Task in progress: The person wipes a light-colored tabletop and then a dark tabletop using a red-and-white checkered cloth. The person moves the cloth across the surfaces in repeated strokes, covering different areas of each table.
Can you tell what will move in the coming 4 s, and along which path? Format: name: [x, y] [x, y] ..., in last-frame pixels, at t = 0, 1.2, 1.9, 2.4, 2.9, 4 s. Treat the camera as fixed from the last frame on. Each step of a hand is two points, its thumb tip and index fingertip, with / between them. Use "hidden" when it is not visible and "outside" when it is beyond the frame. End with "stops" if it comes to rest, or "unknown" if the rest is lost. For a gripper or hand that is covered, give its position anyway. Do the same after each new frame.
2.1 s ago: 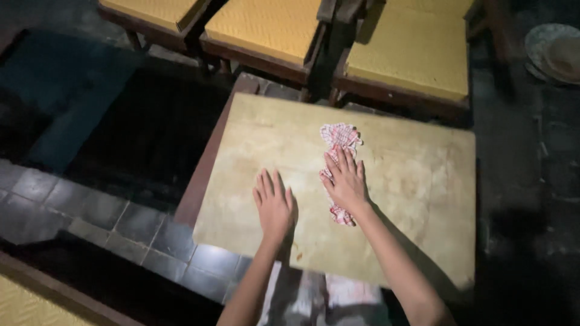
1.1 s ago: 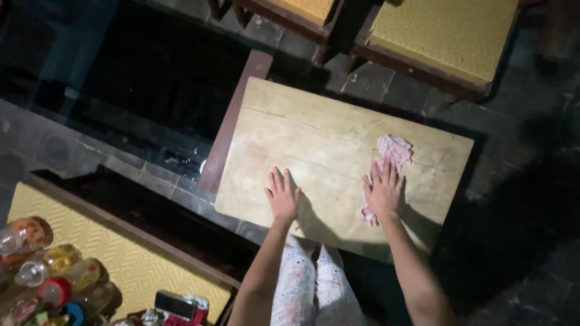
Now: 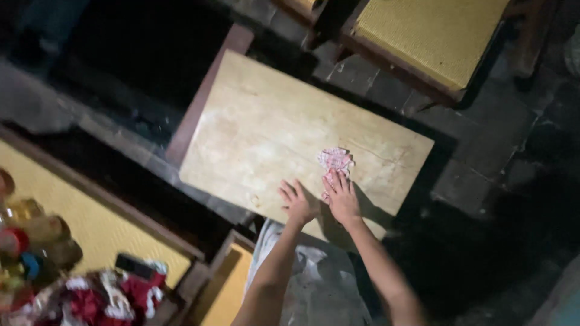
red-and-white checkered cloth: [335, 168] [327, 120] [347, 126] [304, 146] [311, 120] [304, 136]
left hand: [322, 211]/[295, 180] [336, 199]/[308, 173] [350, 199]/[307, 174] [333, 192]/[309, 176] [339, 209]/[309, 184] [340, 203]/[310, 177]
right hand: [327, 198]/[322, 177] [325, 146]/[314, 127] [341, 149]/[335, 130] [306, 172]/[292, 155] [305, 146]/[298, 126] [305, 163]/[292, 143]

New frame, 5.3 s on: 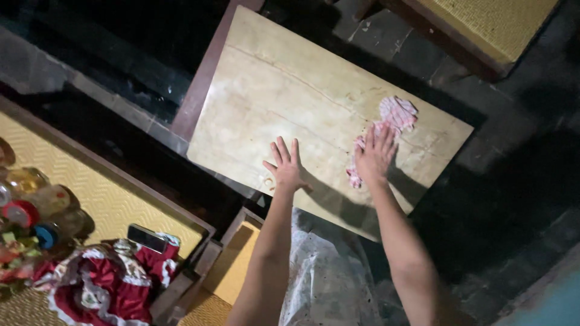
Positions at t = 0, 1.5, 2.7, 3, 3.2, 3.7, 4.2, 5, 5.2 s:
red-and-white checkered cloth: [386, 129] [383, 148] [367, 126] [341, 142] [367, 148] [345, 102] [317, 143] [319, 123] [342, 141]
right hand: [356, 148]/[371, 124] [354, 164]/[368, 142] [335, 143]/[352, 120] [317, 165]/[322, 141] [340, 170]/[349, 147] [319, 125]/[328, 100] [310, 173]/[305, 152] [303, 152]/[302, 130] [323, 166]/[324, 144]

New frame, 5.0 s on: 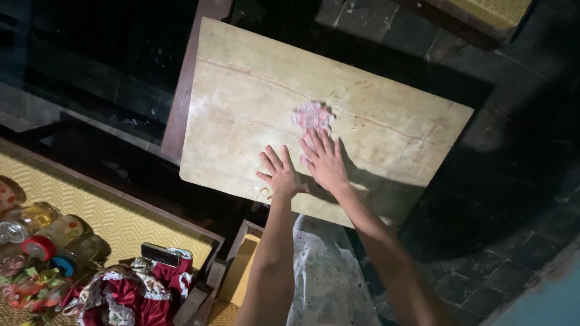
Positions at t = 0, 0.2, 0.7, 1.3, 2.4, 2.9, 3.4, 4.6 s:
red-and-white checkered cloth: [314, 129] [341, 142] [335, 125] [335, 111] [353, 130] [315, 116] [317, 164] [333, 92]
left hand: [311, 195]/[283, 146] [309, 196]/[282, 149] [336, 135]/[340, 112] [327, 127]/[327, 107] [349, 147]/[349, 123] [314, 132]/[306, 108] [316, 183]/[308, 156] [330, 102]/[323, 83]
right hand: [302, 161]/[298, 139] [326, 171]/[322, 149] [318, 164]/[321, 148] [337, 135]/[346, 110] [357, 156]/[364, 135] [319, 148]/[325, 130] [327, 193]/[326, 170] [336, 128]/[343, 104]

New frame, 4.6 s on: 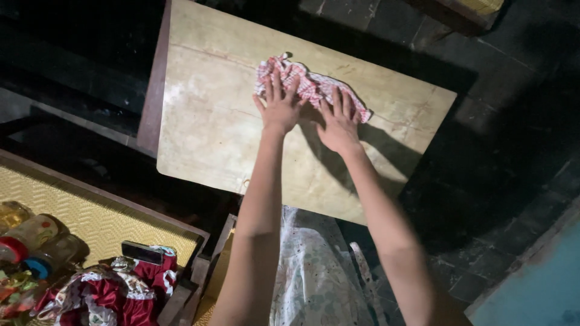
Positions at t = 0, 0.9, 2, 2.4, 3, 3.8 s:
red-and-white checkered cloth: [309, 88] [299, 168] [310, 96] [286, 130] [300, 162] [327, 149]
left hand: [307, 98]/[299, 78] [304, 196]/[288, 166] [300, 116]/[299, 89] [274, 155]/[272, 125] [286, 187]/[290, 158] [304, 165]/[320, 147]
right hand: [314, 125]/[321, 100] [303, 196]/[308, 174] [313, 124]/[322, 105] [290, 160]/[295, 140] [306, 192]/[308, 173] [326, 178]/[336, 164]

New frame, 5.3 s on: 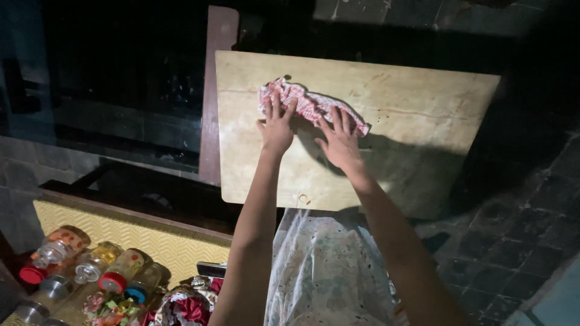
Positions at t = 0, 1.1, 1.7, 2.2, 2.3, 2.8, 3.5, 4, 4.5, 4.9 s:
red-and-white checkered cloth: [310, 106] [312, 149] [321, 151] [323, 157] [324, 159] [325, 139] [330, 105] [328, 96] [329, 94] [326, 100]
left hand: [288, 129]/[296, 99] [296, 171]/[299, 144] [300, 172]/[308, 147] [300, 178]/[312, 154] [302, 179]/[314, 157] [300, 159]/[317, 138] [301, 121]/[321, 102] [300, 115]/[319, 91] [302, 116]/[317, 91] [309, 124]/[313, 97]
right hand: [315, 140]/[318, 117] [321, 183]/[321, 162] [329, 182]/[329, 162] [328, 186]/[332, 167] [329, 187]/[333, 168] [327, 170]/[337, 153] [330, 137]/[342, 119] [331, 127]/[341, 110] [334, 123]/[341, 105] [337, 128]/[338, 110]

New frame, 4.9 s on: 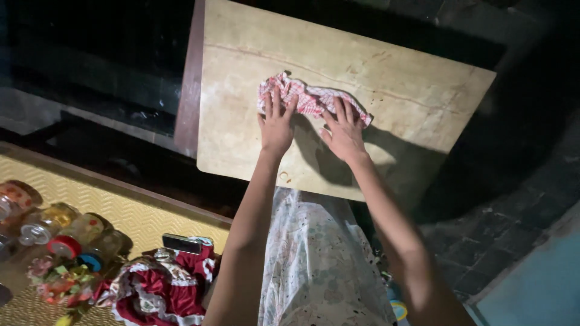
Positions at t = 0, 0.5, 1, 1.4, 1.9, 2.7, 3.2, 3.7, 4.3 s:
red-and-white checkered cloth: [311, 100] [310, 127] [316, 114] [319, 112] [321, 99] [312, 98] [322, 91] [335, 105] [329, 100]
light-colored rectangular table: [330, 110] [330, 110] [330, 110] [317, 106] [299, 93] [315, 99] [330, 98] stops
left hand: [291, 124]/[297, 96] [283, 163]/[287, 134] [250, 150]/[234, 161] [237, 154]/[235, 162] [220, 133]/[219, 141] [238, 139]/[249, 152] [326, 110]/[314, 86] [335, 129]/[332, 106] [327, 116]/[322, 97]
right hand: [320, 131]/[322, 111] [323, 151]/[320, 131] [327, 143]/[327, 122] [329, 157]/[330, 124] [323, 153]/[332, 119] [321, 142]/[321, 111] [326, 142]/[332, 111] [336, 140]/[342, 118] [333, 136]/[339, 114]

